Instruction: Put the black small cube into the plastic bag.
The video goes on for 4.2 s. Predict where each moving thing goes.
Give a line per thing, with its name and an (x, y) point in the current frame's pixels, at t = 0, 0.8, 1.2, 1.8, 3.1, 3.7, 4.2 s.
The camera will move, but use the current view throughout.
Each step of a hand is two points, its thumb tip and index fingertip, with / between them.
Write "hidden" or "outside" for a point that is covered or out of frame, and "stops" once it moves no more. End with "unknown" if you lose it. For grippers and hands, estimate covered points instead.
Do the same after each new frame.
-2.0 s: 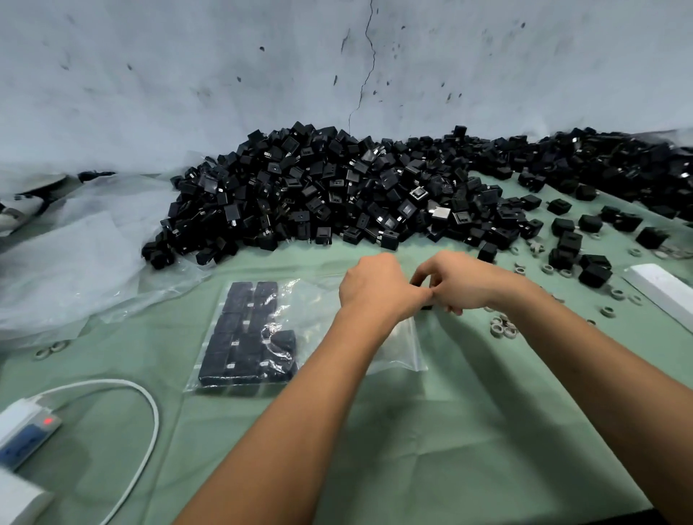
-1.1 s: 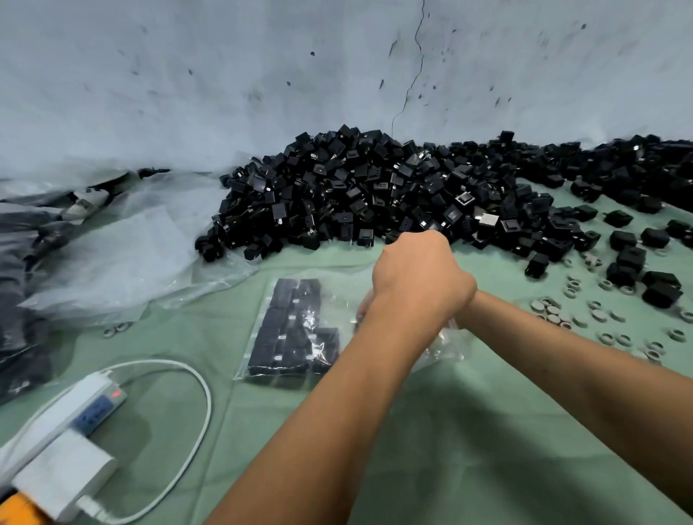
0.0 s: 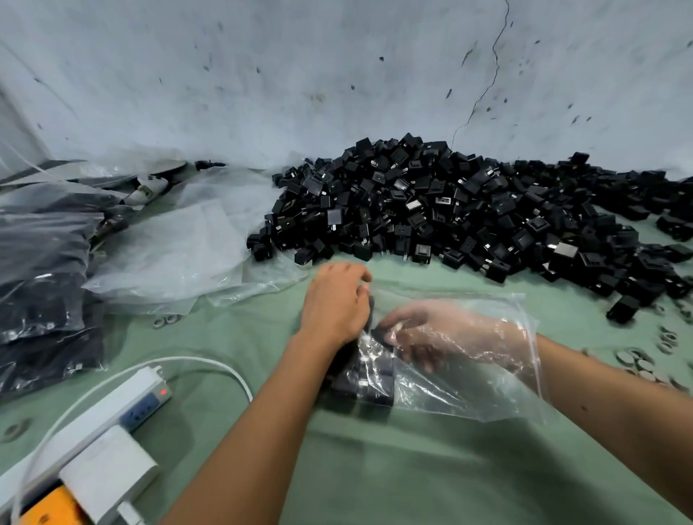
clear plastic zip bag: (422, 352) (415, 355) (409, 352) (411, 358) (405, 348) stops
small black cube charger: (453, 258) (498, 267) (513, 279) hidden (391, 323) (394, 312) (389, 324)
left hand: (362, 280)/(368, 278) (427, 313)/(394, 281) (427, 313)/(394, 283) (538, 331)/(515, 317) (352, 277)/(363, 297) (356, 278)/(367, 298) (358, 279)/(371, 299)
right hand: (390, 334)/(379, 330) (494, 274)/(499, 259) (509, 288)/(519, 276) (531, 336)/(512, 332) (409, 330)/(397, 314) (399, 317)/(388, 312) (408, 330)/(386, 316)

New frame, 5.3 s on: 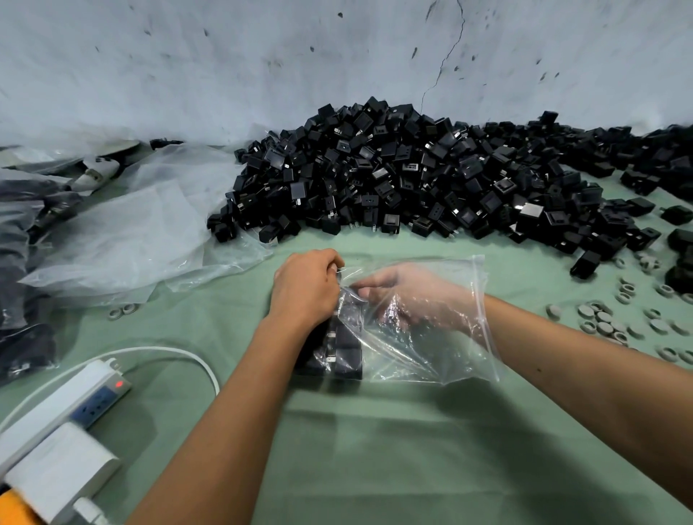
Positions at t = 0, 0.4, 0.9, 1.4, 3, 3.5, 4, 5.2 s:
small black cube charger: hidden hidden hidden hidden (487, 294) (434, 291) (386, 289) (359, 281)
left hand: (329, 261)/(342, 264) (325, 262)/(332, 270) (395, 281)/(366, 255) (397, 290)/(363, 257) (446, 298)/(457, 302) (461, 272)/(472, 276) (375, 238)/(374, 246) (338, 271)/(348, 267)
right hand: (356, 307)/(344, 297) (372, 299)/(354, 284) (488, 280)/(485, 291) (438, 246)/(411, 215) (491, 303)/(486, 286) unknown

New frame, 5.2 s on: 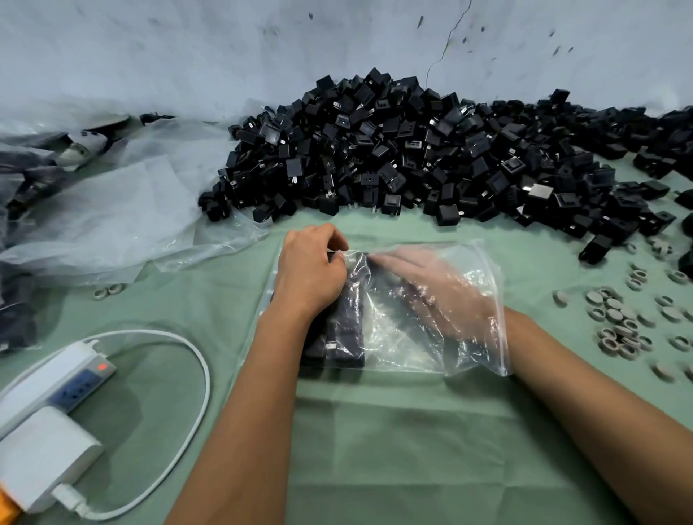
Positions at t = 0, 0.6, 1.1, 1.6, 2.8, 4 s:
left hand: (335, 252)/(346, 248) (325, 250)/(347, 240) (319, 245)/(342, 237) (283, 239)/(309, 226) (400, 267)/(380, 234) (395, 263)/(375, 231)
right hand: (398, 282)/(382, 252) (381, 293)/(368, 263) (393, 282)/(373, 260) (406, 296)/(375, 264) (491, 227)/(467, 233) (499, 204)/(484, 197)

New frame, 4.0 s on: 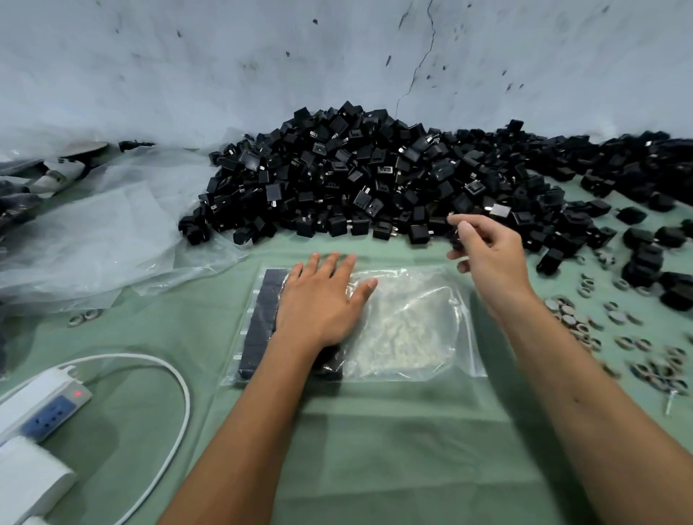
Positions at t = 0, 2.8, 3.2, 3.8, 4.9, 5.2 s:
small black cube charger: (459, 238) hidden (367, 364) stops
small black cube charger: (419, 234) hidden hidden (417, 240) (429, 309) (382, 321)
left hand: (370, 279)/(352, 251) (435, 281)/(449, 271) (430, 283)/(441, 277) (422, 303)/(431, 299) (427, 277)/(441, 271) (432, 274)/(449, 267)

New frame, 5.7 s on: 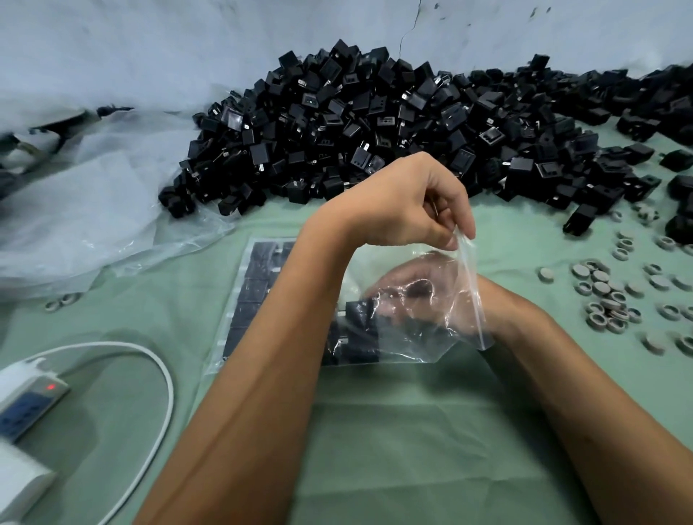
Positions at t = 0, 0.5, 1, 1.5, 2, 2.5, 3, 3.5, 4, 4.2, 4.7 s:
small black cube charger: hidden hidden hidden (428, 189) (428, 200) (457, 241) (391, 277) (367, 282) (358, 291) stops
left hand: (442, 245)/(461, 235) (448, 253)/(465, 241) (448, 254)/(462, 245) (426, 267)/(434, 258) (421, 265)/(429, 257) (425, 255)/(436, 247) (441, 237)/(465, 232) (444, 240)/(466, 237) (447, 246)/(467, 240) stops
right hand: (395, 310)/(373, 296) (378, 305)/(377, 310) (378, 335)/(371, 306) (459, 222)/(454, 226) (417, 210)/(410, 194) (457, 242)/(448, 231) (396, 285)/(395, 273) (369, 270)/(372, 266) (369, 289)/(380, 289) (365, 278)/(365, 276) (370, 277)/(367, 273)

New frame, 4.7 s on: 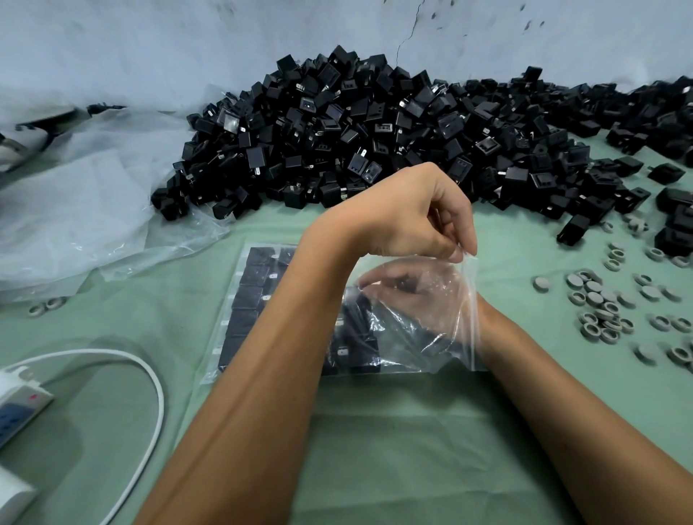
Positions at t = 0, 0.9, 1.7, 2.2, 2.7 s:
small black cube charger: hidden hidden (351, 182) (485, 235) (454, 259)
left hand: (448, 256)/(466, 252) (397, 242)/(407, 228) (315, 198)/(319, 199) (443, 248)/(475, 242) (413, 245)/(429, 242)
right hand: (367, 284)/(364, 280) (407, 183)/(396, 189) (344, 192)/(343, 180) (487, 218)/(481, 219) (454, 269)/(436, 244)

